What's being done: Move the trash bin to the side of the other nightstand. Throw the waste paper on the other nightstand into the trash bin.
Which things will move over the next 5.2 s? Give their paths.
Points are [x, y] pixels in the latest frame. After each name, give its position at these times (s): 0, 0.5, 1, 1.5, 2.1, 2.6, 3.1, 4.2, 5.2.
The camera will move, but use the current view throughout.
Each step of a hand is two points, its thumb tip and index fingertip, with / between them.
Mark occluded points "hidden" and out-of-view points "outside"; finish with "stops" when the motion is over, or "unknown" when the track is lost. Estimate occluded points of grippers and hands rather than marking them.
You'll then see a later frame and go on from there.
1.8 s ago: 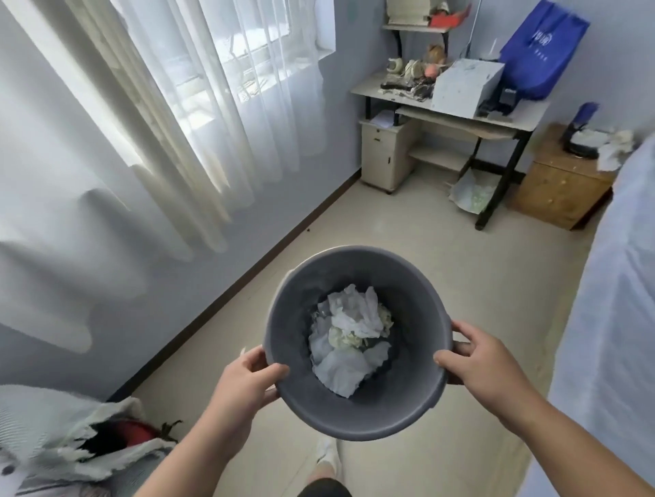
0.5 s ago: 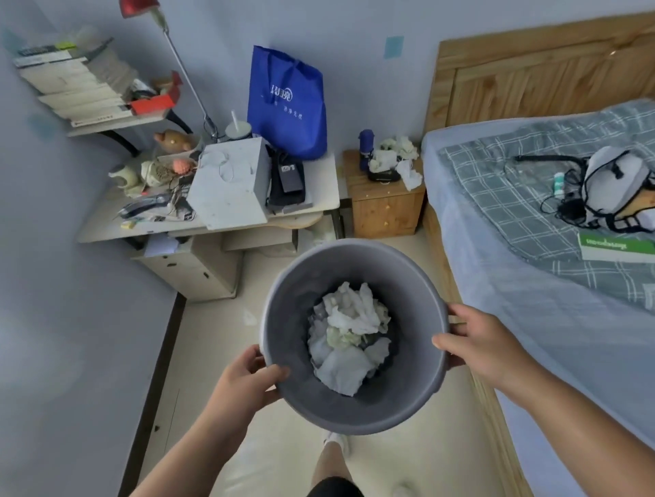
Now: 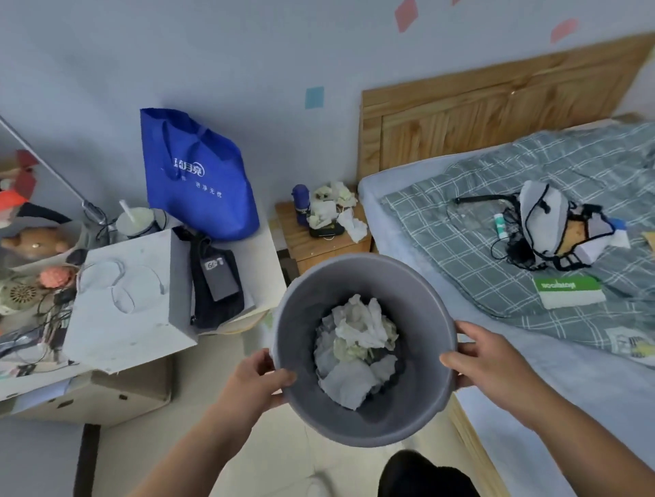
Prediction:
gray round trash bin: [364, 349] [377, 254] [348, 276] [339, 292] stops
crumpled yellowish tissue: hidden [314, 221] [314, 221] [314, 221] [314, 221] [314, 221] [312, 219] [330, 280] hidden
crumpled white tissue: [352, 224] [352, 224] [352, 224] [352, 224] [352, 224] [352, 224] [348, 222] [354, 272] hidden
left hand: [291, 382]/[294, 366] [338, 276]/[337, 270] [324, 300]/[325, 297] [321, 309]/[320, 307] [332, 285]/[330, 285] [326, 226]/[326, 223] [322, 211]/[309, 213] [335, 270]/[327, 272] [333, 216]/[326, 212]
right hand: [442, 357]/[430, 328] [424, 256]/[412, 238] [378, 270]/[372, 266] [364, 289]/[361, 287] [361, 261]/[359, 260] [366, 212]/[364, 213] [350, 223]/[352, 218] [355, 267]/[358, 268] [346, 194]/[345, 190]

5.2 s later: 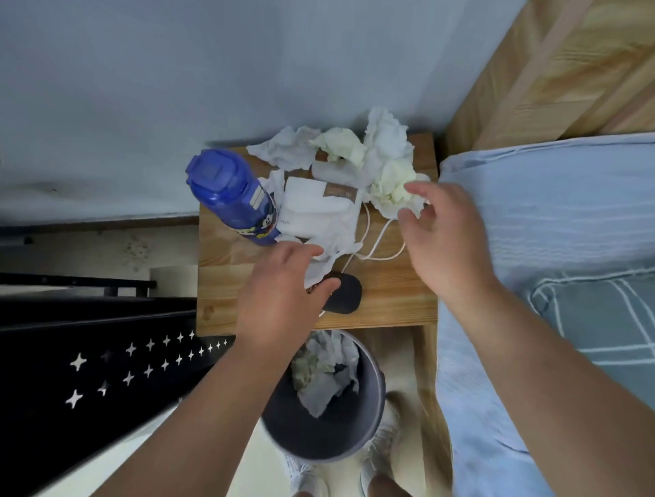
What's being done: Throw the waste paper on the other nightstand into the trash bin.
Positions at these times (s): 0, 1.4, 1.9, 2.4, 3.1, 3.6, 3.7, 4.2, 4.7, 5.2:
crumpled white tissue: [325, 256] [280, 403] [327, 396] hidden hidden hidden hidden hidden hidden hidden
crumpled yellowish tissue: [394, 183] [350, 366] hidden hidden hidden hidden hidden hidden hidden hidden
crumpled yellowish tissue: [340, 146] [340, 146] [340, 146] [340, 146] [340, 144] [342, 143] [347, 136] [338, 285] [301, 410] hidden
crumpled white tissue: [394, 206] [394, 206] [394, 206] [394, 206] [395, 189] [396, 181] [396, 170] [390, 311] [334, 421] [333, 391]
crumpled white tissue: [338, 172] [338, 172] [338, 172] [338, 172] hidden hidden hidden [354, 228] [352, 238] [352, 238]
left hand: [335, 278]/[320, 247] [263, 407]/[276, 408] [288, 428]/[285, 408] [294, 328]/[301, 324] [359, 172]/[355, 141] [350, 157]/[351, 152] [351, 150]/[352, 146] [338, 325]/[338, 317] [310, 432]/[310, 426] [312, 374]/[316, 372]
right hand: [405, 208]/[407, 183] [370, 386]/[364, 380] [357, 409]/[353, 396] [406, 309]/[400, 300] [398, 197]/[407, 166] [416, 193]/[408, 181] [420, 187]/[413, 176] [411, 340]/[404, 330] [351, 427]/[344, 404] [363, 370]/[357, 364]

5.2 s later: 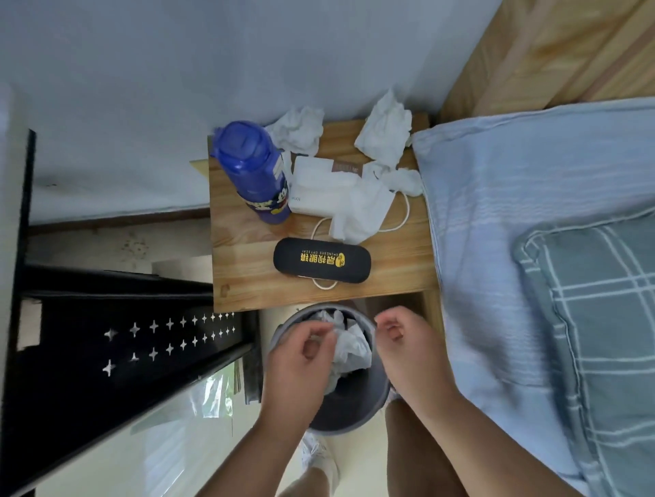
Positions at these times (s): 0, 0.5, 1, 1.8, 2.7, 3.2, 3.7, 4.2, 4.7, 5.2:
crumpled white tissue: [361, 210] [367, 202] [365, 201] [333, 335] [322, 357] hidden hidden hidden hidden hidden
small white tissue scrap: [401, 180] [391, 173] [383, 182] [383, 288] [348, 346] hidden hidden hidden hidden hidden
crumpled white tissues: [298, 130] [298, 130] [298, 130] [298, 130] [298, 130] [298, 130] [297, 130] [294, 150] [193, 107] [195, 239]
crumpled white tissue: [385, 129] [385, 129] [385, 129] [385, 129] [385, 129] [385, 129] [376, 129] [374, 145] [382, 119] [398, 207]
left hand: [332, 335]/[336, 331] [378, 220]/[363, 180] [371, 226]/[378, 191] [322, 311]/[322, 289] [299, 353]/[299, 347] [193, 186]/[202, 177] [277, 170]/[276, 137] [278, 179]/[281, 161] [197, 124]/[200, 124] [212, 258]/[215, 255]
right hand: [378, 330]/[372, 325] [413, 156]/[412, 139] [403, 186]/[403, 168] [393, 304]/[393, 297] [356, 351]/[356, 337] [335, 146]/[333, 132] [363, 140]/[370, 96] [379, 160]/[371, 127] [381, 132]/[381, 96] [390, 232]/[395, 186]

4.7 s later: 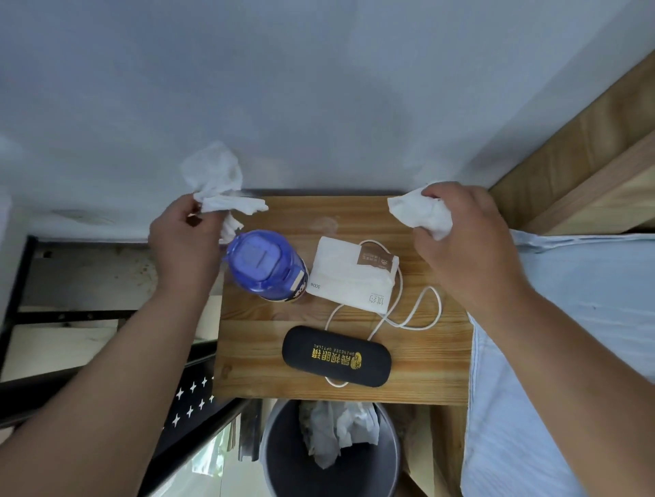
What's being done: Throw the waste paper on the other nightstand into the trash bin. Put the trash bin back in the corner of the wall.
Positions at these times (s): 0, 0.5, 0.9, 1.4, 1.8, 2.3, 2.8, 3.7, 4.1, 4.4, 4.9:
gray round trash bin: [330, 453] [330, 453] [330, 453] [330, 453] [330, 453] [339, 464] outside hidden hidden hidden hidden
crumpled white tissues: [217, 184] [196, 343] [283, 464] [313, 467] [316, 463] hidden hidden hidden hidden hidden hidden
crumpled white tissue: [422, 210] [435, 353] outside [361, 470] [356, 472] hidden hidden hidden hidden hidden hidden
left hand: [219, 202]/[222, 201] [212, 363]/[216, 361] [286, 475]/[290, 483] [316, 477]/[318, 479] [294, 476]/[296, 473] [280, 477]/[271, 437] outside unknown
right hand: [420, 232]/[424, 193] [423, 394]/[434, 341] outside/[392, 489] [355, 490]/[367, 447] [378, 492]/[388, 460] [396, 488]/[404, 465] outside unknown

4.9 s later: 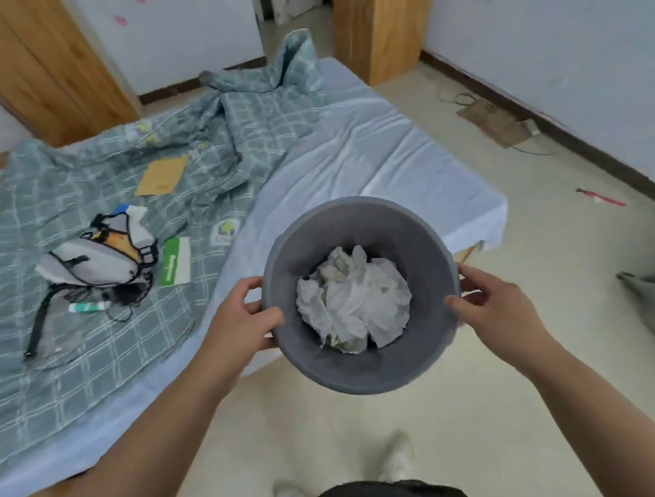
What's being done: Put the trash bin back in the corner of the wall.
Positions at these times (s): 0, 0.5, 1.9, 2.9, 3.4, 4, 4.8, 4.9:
gray round trash bin: [360, 295] [606, 246] outside outside outside outside outside outside
left hand: [278, 323]/[278, 286] [487, 236]/[503, 210] [634, 77]/[637, 63] outside outside outside outside outside
right hand: [447, 300]/[436, 268] outside outside outside outside outside outside outside

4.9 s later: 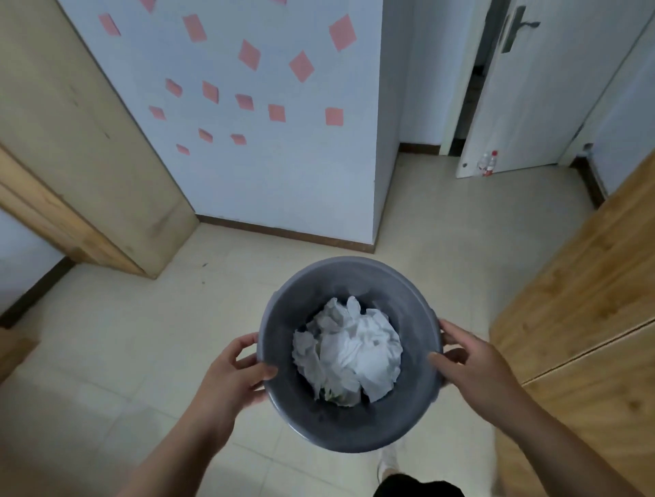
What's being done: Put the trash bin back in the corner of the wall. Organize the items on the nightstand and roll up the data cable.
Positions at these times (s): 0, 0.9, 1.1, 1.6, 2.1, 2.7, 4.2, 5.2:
gray round trash bin: [350, 354] [287, 163] [294, 157] [301, 177] [314, 227] [312, 219] hidden hidden
left hand: [274, 377]/[271, 342] [247, 179]/[246, 168] [257, 169]/[255, 161] [273, 188]/[271, 182] [294, 237]/[292, 233] [287, 224]/[288, 225] [275, 276]/[278, 270] [421, 433]/[411, 430]
right hand: [428, 356]/[421, 316] [326, 158]/[318, 134] [329, 150]/[327, 137] [330, 171]/[329, 165] [335, 225]/[331, 215] [339, 218]/[342, 217] [236, 215]/[240, 212] [233, 449]/[238, 440]

